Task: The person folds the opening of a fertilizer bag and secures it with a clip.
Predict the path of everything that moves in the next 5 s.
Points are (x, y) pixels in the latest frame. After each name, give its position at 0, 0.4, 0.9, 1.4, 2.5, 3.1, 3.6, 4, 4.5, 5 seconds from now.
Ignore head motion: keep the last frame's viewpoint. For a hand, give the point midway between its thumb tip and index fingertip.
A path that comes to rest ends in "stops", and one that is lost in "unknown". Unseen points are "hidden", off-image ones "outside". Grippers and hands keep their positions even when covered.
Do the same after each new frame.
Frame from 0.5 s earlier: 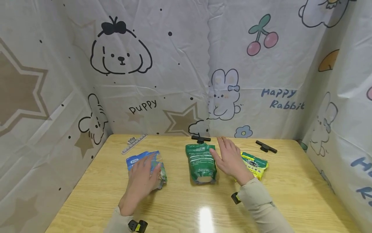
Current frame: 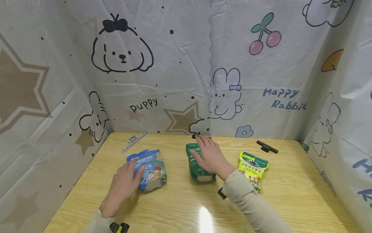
left hand: (139, 160) (132, 163) (131, 164) (130, 164) (129, 160) (126, 158) (126, 157) (127, 156) (127, 154) (126, 150)
right hand: (189, 142) (173, 148) (161, 156) (157, 160) (156, 168) (156, 169) (156, 169) (156, 169) (155, 167) (155, 165)

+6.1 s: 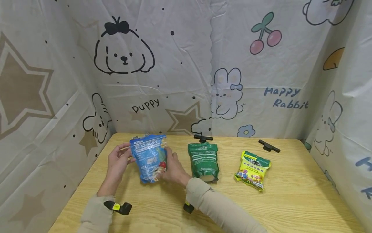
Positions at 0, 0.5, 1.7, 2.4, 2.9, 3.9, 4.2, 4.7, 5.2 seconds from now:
blue fertilizer bag: (149, 158) (150, 156) (151, 157) (151, 158) (151, 159) (153, 164) stops
left hand: (128, 145) (129, 145) (134, 146) (136, 147) (136, 148) (145, 149) stops
right hand: (158, 159) (160, 155) (162, 150) (157, 141) (152, 143) (150, 148) stops

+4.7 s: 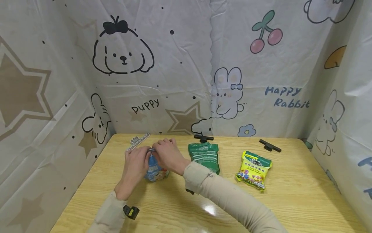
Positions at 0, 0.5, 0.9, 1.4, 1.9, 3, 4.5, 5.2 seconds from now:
left hand: (148, 150) (148, 152) (146, 153) (143, 156) (137, 157) (137, 158) (131, 139) (136, 138)
right hand: (151, 150) (151, 150) (153, 151) (154, 151) (160, 152) (165, 150) (171, 151) (171, 151)

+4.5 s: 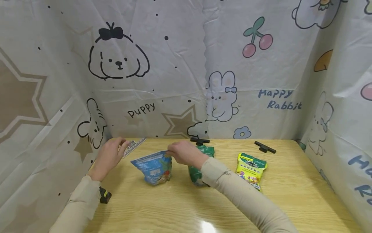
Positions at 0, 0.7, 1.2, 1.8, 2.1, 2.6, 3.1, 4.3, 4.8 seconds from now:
silver metal clip: (133, 146) (135, 145) (136, 145) (136, 149) (134, 151) (127, 151) (125, 143) (144, 139) (146, 147)
left hand: (127, 142) (132, 142) (134, 142) (134, 145) (133, 145) (127, 145) (123, 139) (139, 139) (142, 146)

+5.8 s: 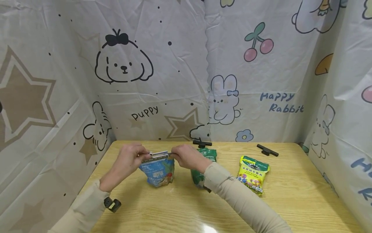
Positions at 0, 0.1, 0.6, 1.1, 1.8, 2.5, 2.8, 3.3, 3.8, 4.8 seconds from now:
silver metal clip: (153, 156) (153, 156) (157, 157) (158, 156) (157, 155) (153, 157) (154, 157) (154, 157) (153, 154) (153, 148)
left hand: (148, 154) (149, 154) (152, 154) (155, 154) (155, 153) (145, 156) (140, 160) stops
right hand: (169, 156) (169, 156) (170, 157) (173, 158) (176, 155) (170, 153) (169, 160) (164, 168) stops

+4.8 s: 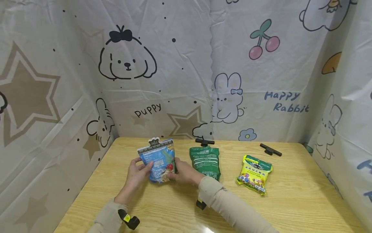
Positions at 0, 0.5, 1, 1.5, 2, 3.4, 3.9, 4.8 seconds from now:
right hand: (166, 164) (165, 163) (162, 166) (162, 167) (162, 168) (159, 166) (158, 165) (156, 165)

